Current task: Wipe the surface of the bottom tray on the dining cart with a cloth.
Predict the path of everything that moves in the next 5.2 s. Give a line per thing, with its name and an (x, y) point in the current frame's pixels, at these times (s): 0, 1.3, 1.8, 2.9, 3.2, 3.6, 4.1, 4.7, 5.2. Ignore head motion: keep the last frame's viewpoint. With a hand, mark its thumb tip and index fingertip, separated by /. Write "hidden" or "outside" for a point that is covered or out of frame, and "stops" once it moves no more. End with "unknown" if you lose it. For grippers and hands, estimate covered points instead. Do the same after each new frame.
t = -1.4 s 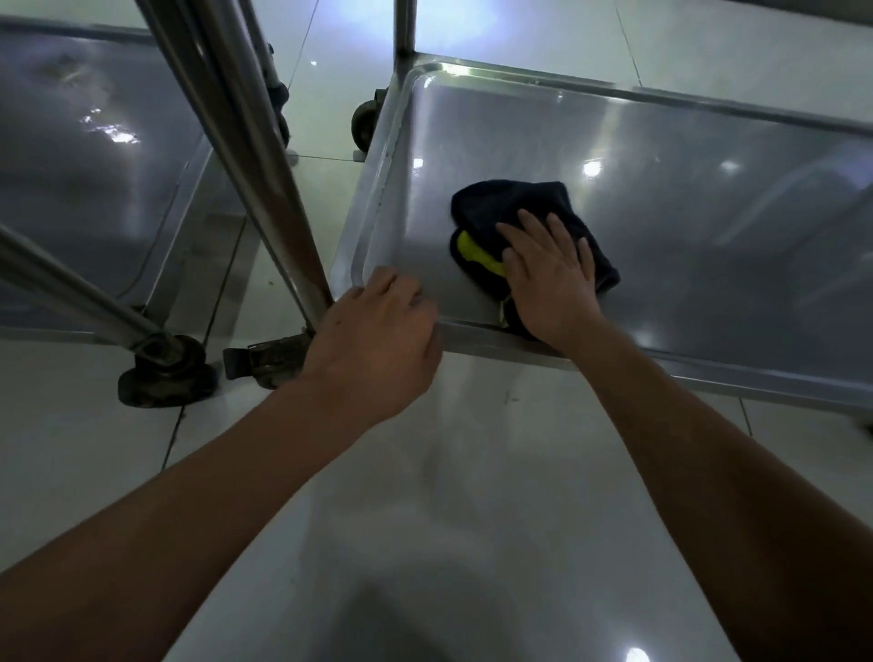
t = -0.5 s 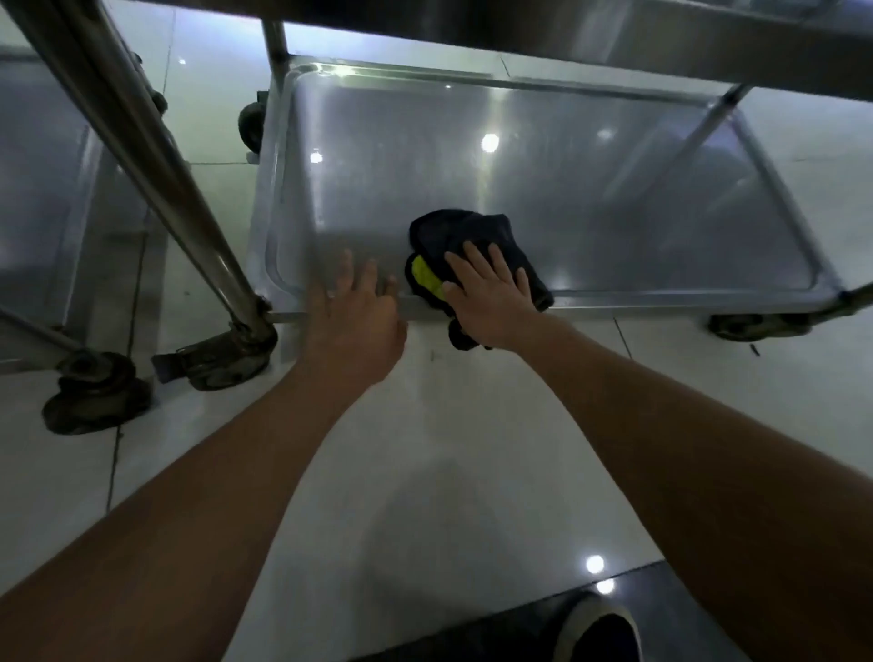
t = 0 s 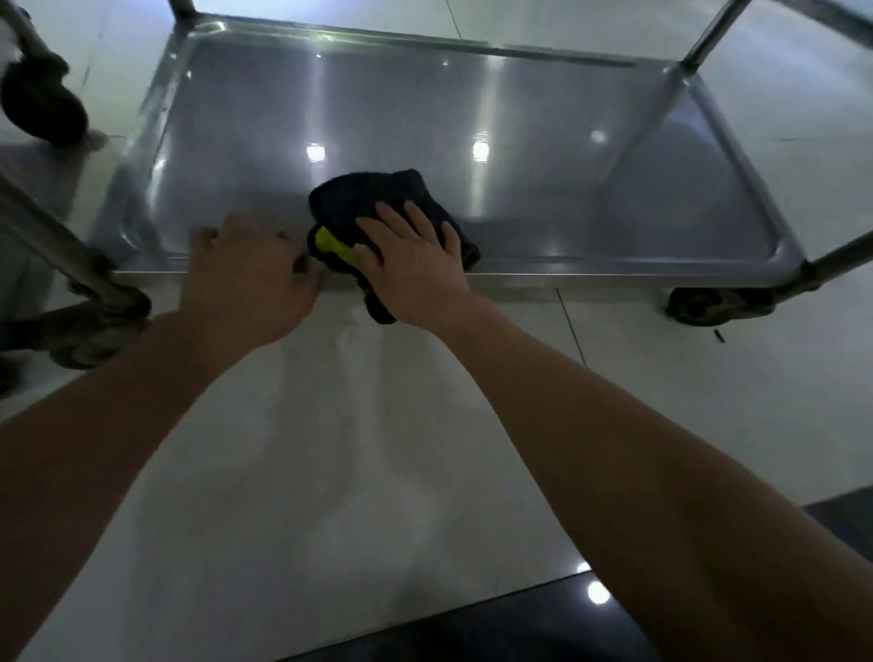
black and yellow cloth: (386, 235) (569, 187) (644, 176) (537, 228) (532, 233) (744, 250) (752, 256) (605, 258) (410, 315)
left hand: (314, 260)/(289, 279) (578, 239)/(556, 244) (586, 234)/(556, 239) (486, 284)/(477, 278) (473, 303)/(464, 277) (578, 294)/(566, 272) (610, 299)/(593, 272) (492, 309)/(472, 286) (260, 436)/(246, 382)
right hand: (361, 243)/(361, 216) (555, 187)/(540, 165) (636, 172)/(621, 155) (515, 249)/(508, 218) (521, 260)/(507, 235) (736, 264)/(725, 245) (749, 294)/(744, 258) (611, 297)/(595, 250) (429, 291)/(401, 287)

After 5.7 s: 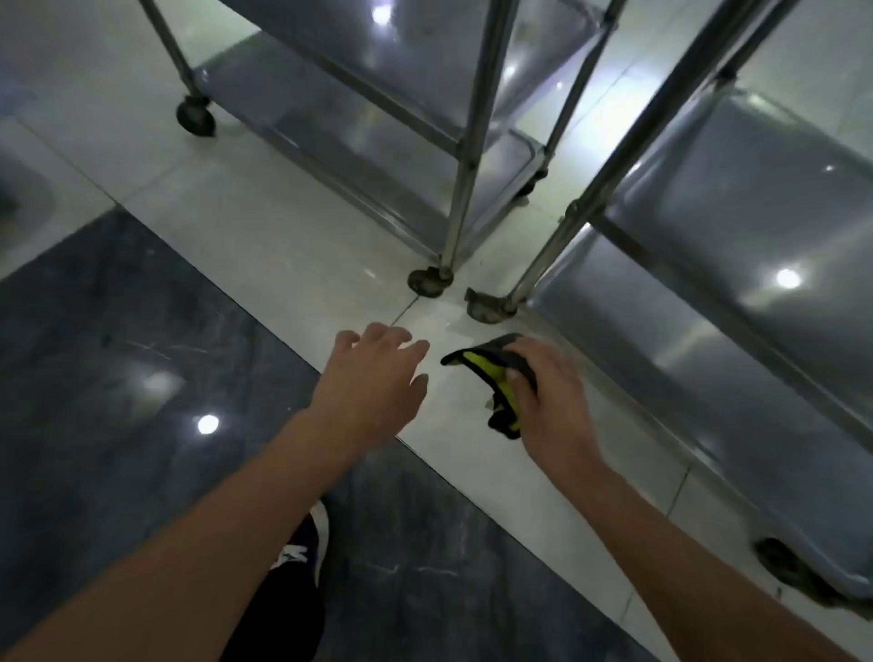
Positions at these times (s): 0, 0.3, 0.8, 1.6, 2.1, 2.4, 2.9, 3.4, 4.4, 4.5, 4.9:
black and yellow cloth: (499, 377) (366, 303) hidden outside outside outside outside outside outside outside outside
left hand: (425, 369)/(423, 342) (225, 279)/(244, 228) unknown
right hand: (516, 370)/(497, 358) (400, 279)/(343, 242) unknown

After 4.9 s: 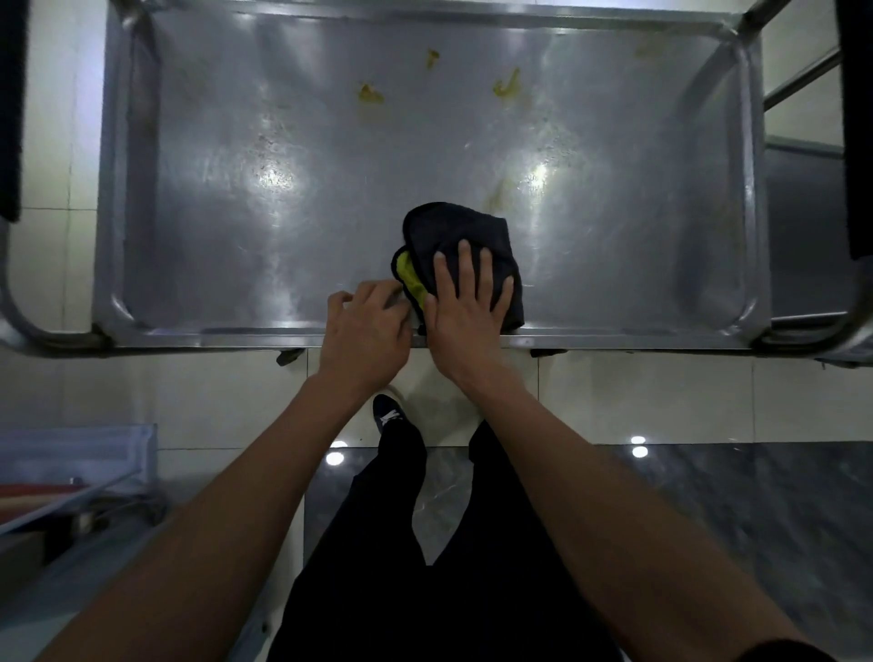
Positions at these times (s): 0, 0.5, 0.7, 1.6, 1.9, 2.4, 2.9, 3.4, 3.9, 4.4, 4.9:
black and yellow cloth: (458, 265) (560, 267) (640, 264) (541, 203) (473, 193) (576, 188) (746, 174) (604, 143) (502, 132) (687, 139) (735, 137)
left hand: (401, 320)/(402, 311) (477, 290)/(471, 282) (517, 281)/(510, 266) (432, 241)/(430, 236) (416, 239)/(419, 234) (498, 218)/(491, 212) (548, 223)/(545, 190) (493, 198)/(485, 184) (466, 210)/(463, 192) (477, 203)/(469, 193) (514, 166)/(498, 148)
right hand: (436, 295)/(448, 256) (539, 293)/(549, 259) (618, 284)/(628, 253) (512, 232)/(533, 193) (452, 222)/(461, 186) (556, 212)/(560, 182) (725, 191)/(736, 164) (579, 166)/(589, 137) (488, 158)/(485, 131) (666, 155)/(673, 130) (713, 151)/(726, 122)

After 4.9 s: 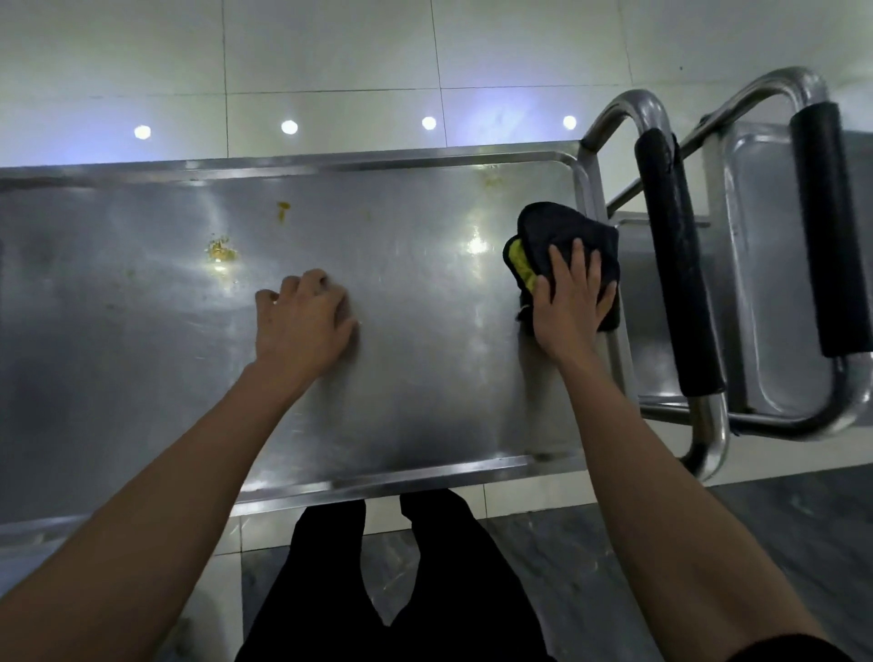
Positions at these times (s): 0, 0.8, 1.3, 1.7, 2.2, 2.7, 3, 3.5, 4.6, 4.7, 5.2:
black and yellow cloth: (563, 265) (340, 227) (497, 192) (537, 189) (368, 206) (566, 191) (536, 243) (475, 329) (387, 287) (379, 240) (392, 286)
left hand: (347, 317)/(333, 298) (337, 319)/(331, 295) (344, 310)/(333, 304) (346, 309)/(339, 300) (340, 314)/(330, 302) (354, 314)/(343, 302) (365, 330)/(346, 301) (354, 358)/(341, 314) (315, 381)/(312, 379) (317, 375)/(314, 377) (336, 384)/(313, 376)
right hand: (544, 279)/(556, 249) (330, 252)/(320, 223) (483, 206)/(485, 178) (518, 204)/(518, 176) (361, 231)/(349, 204) (551, 201)/(551, 176) (517, 261)/(521, 230) (450, 350)/(462, 315) (368, 310)/(370, 275) (363, 263)/(363, 231) (371, 311)/(375, 278)

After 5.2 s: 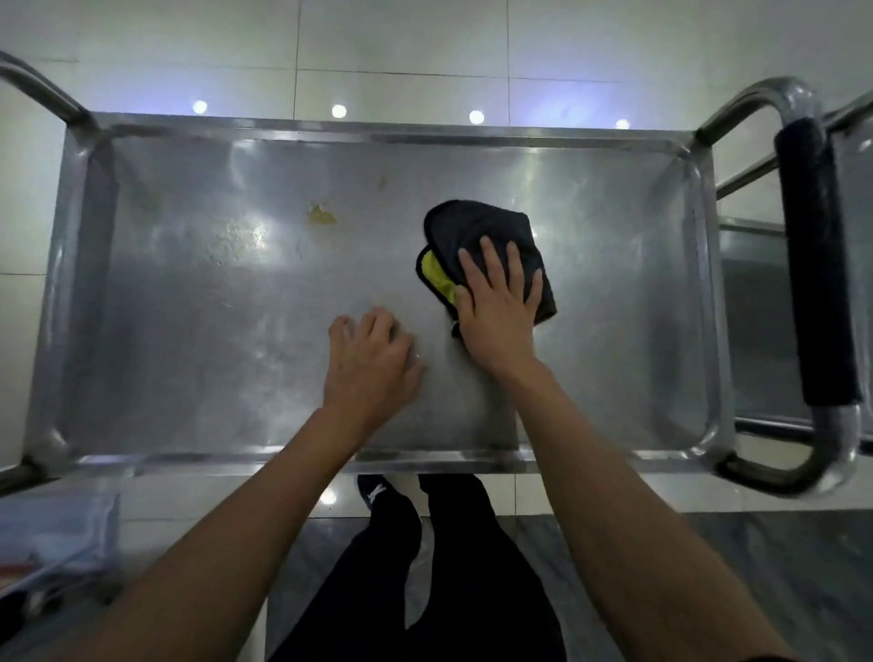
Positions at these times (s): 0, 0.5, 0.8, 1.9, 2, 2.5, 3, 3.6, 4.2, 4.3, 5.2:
black and yellow cloth: (484, 263) (515, 402) (549, 305) (593, 409) (597, 400) (628, 210) (651, 243) (612, 431) (504, 359) (486, 342) (406, 209)
left hand: (422, 357)/(396, 347) (442, 365)/(442, 322) (475, 315)/(469, 290) (506, 323)/(520, 288) (505, 325)/(519, 286) (516, 311)/(512, 303) (523, 316)/(512, 305) (486, 405)/(478, 376) (327, 398)/(324, 364) (292, 379)/(289, 347) (130, 302)/(126, 282)
right hand: (462, 288)/(466, 255) (495, 428)/(500, 387) (528, 327)/(530, 293) (571, 437)/(580, 397) (573, 427)/(582, 387) (607, 226)/(611, 196) (624, 261)/(633, 227) (579, 454)/(593, 417) (473, 378)/(492, 339) (452, 359)/(473, 322) (377, 226)/(397, 195)

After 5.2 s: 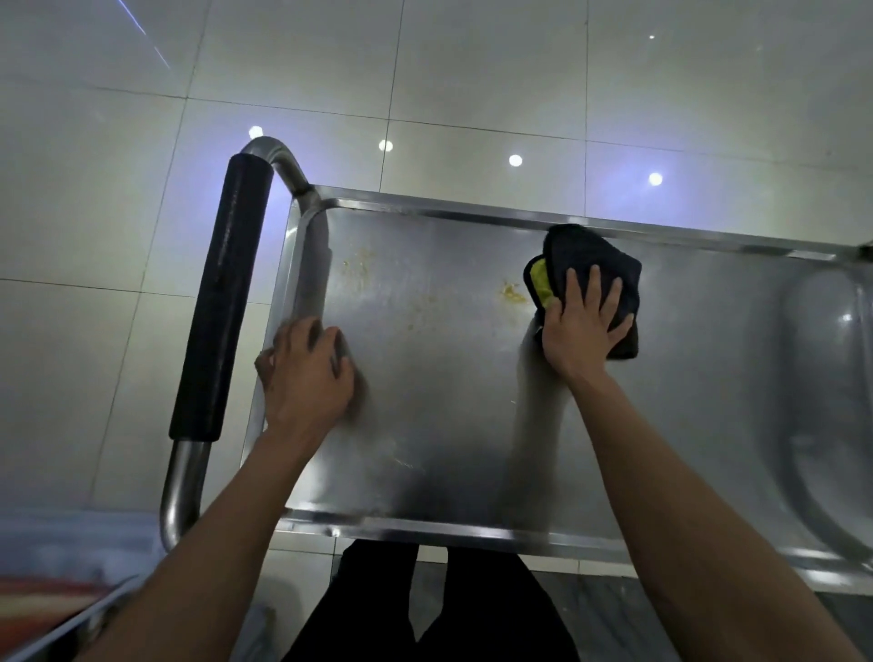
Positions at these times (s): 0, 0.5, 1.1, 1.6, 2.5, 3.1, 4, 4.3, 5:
black and yellow cloth: (585, 289) (437, 262) (349, 252) (583, 257) (353, 218) (558, 247) (322, 286) (321, 298) (588, 340)
left hand: (340, 360)/(331, 340) (331, 358)/(330, 343) (337, 355)/(323, 340) (353, 354)/(342, 343) (353, 354)/(339, 334) (363, 354)/(350, 335) (326, 403)/(323, 362) (324, 404)/(319, 367) (349, 404)/(335, 366)
right hand: (557, 302)/(572, 274) (409, 289)/(421, 250) (340, 277)/(328, 249) (564, 273)/(569, 241) (339, 247)/(329, 219) (538, 263)/(542, 232) (304, 313)/(294, 280) (309, 324)/(299, 296) (565, 358)/(570, 324)

